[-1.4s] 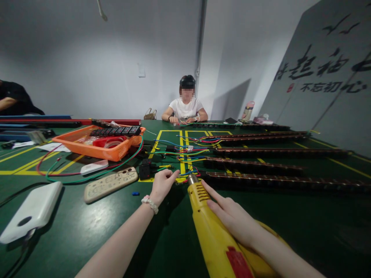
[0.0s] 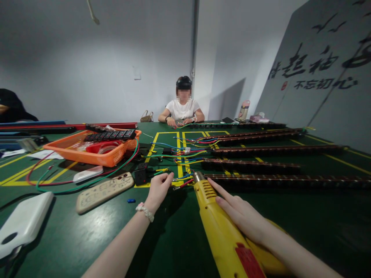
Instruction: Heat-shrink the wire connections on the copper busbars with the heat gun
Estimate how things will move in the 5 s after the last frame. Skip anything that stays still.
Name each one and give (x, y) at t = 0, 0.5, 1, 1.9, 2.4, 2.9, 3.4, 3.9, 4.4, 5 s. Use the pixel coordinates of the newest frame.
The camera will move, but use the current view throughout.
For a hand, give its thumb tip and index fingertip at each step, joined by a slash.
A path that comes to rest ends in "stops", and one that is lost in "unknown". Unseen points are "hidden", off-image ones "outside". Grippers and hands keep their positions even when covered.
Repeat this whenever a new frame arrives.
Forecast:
yellow heat gun: (225, 230) (216, 230) (194, 230) (225, 232) (215, 232) (205, 233) (196, 233) (222, 229) (201, 233) (193, 229)
right hand: (216, 192)/(211, 180) (211, 193)/(213, 210) (191, 193)/(197, 214) (218, 191)/(225, 214) unknown

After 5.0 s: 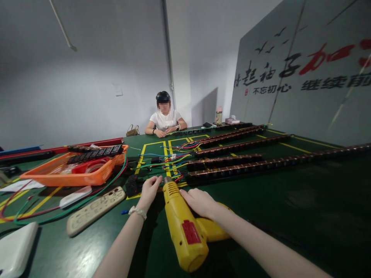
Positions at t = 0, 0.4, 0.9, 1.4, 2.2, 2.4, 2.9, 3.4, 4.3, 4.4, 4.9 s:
yellow heat gun: (183, 222) (200, 218) (201, 219) (191, 224) (183, 224) (187, 223) (197, 219) (197, 219) (188, 223) (196, 220) (206, 220)
right hand: (180, 189)/(186, 203) (196, 186)/(200, 200) (198, 187)/(201, 200) (189, 192)/(192, 202) (183, 194)/(184, 201) (186, 190)/(190, 201) (196, 190)/(198, 201) (196, 190)/(197, 201) (186, 191)/(189, 202) (192, 189)/(195, 201) (201, 188)/(204, 201)

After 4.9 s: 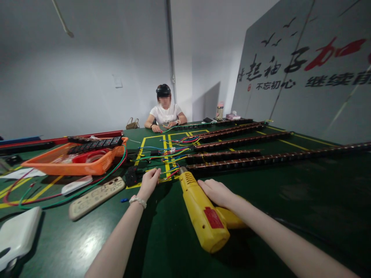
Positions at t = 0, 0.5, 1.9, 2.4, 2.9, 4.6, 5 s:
yellow heat gun: (201, 209) (182, 214) (199, 206) (200, 205) (194, 206) (188, 206) (180, 206)
right hand: (198, 180)/(201, 192) (181, 185)/(183, 192) (196, 177)/(200, 191) (196, 177)/(200, 189) (191, 178)/(193, 188) (185, 176)/(189, 188) (178, 176)/(182, 188)

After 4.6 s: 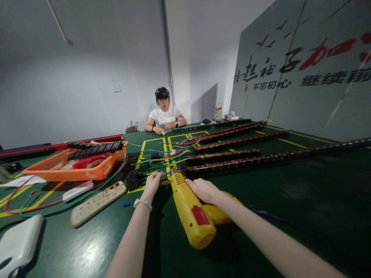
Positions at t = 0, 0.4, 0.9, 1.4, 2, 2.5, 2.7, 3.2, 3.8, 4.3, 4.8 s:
yellow heat gun: (191, 208) (183, 208) (183, 208) (200, 203) (186, 209) (182, 209) (182, 209) (182, 210) (184, 211) (199, 206) (203, 206)
right hand: (187, 178)/(191, 190) (180, 179)/(185, 190) (183, 180)/(184, 187) (196, 175)/(200, 187) (183, 180)/(186, 188) (180, 180)/(183, 189) (181, 181)/(183, 189) (182, 182)/(183, 188) (181, 181)/(185, 191) (194, 178)/(199, 191) (193, 177)/(191, 180)

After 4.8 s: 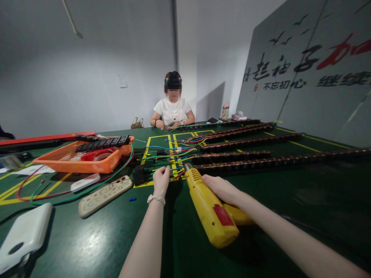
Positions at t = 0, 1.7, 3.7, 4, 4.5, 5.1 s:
yellow heat gun: (210, 206) (211, 206) hidden (191, 210) (190, 211) (217, 211)
right hand: (202, 176)/(198, 178) (202, 178)/(198, 167) unknown

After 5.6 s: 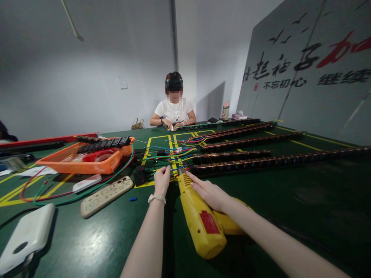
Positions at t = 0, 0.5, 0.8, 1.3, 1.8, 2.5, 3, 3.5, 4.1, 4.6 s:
yellow heat gun: (199, 213) (189, 214) (205, 205) (205, 204) (186, 211) (207, 206) (207, 214) (230, 238) (229, 226) (236, 233)
short copper busbar with wires: (232, 157) (232, 157) (232, 157) (232, 157) (232, 157) (232, 157) (232, 157) (232, 157) (240, 155) (240, 151)
left hand: (170, 166)/(169, 176) (169, 166)/(169, 175) (169, 166)/(169, 176) (170, 167)/(169, 176) (169, 166)/(168, 175) (168, 166)/(169, 175) (168, 166)/(168, 175) (181, 161)/(181, 163) (223, 160)/(218, 155) (211, 154)/(209, 148)
right hand: (192, 183)/(189, 171) (183, 184)/(181, 172) (200, 176)/(197, 166) (200, 176)/(197, 165) (180, 181)/(178, 171) (202, 178)/(199, 167) (200, 182)/(197, 171) (215, 200)/(206, 189) (224, 205)/(210, 194) (226, 208)/(211, 191)

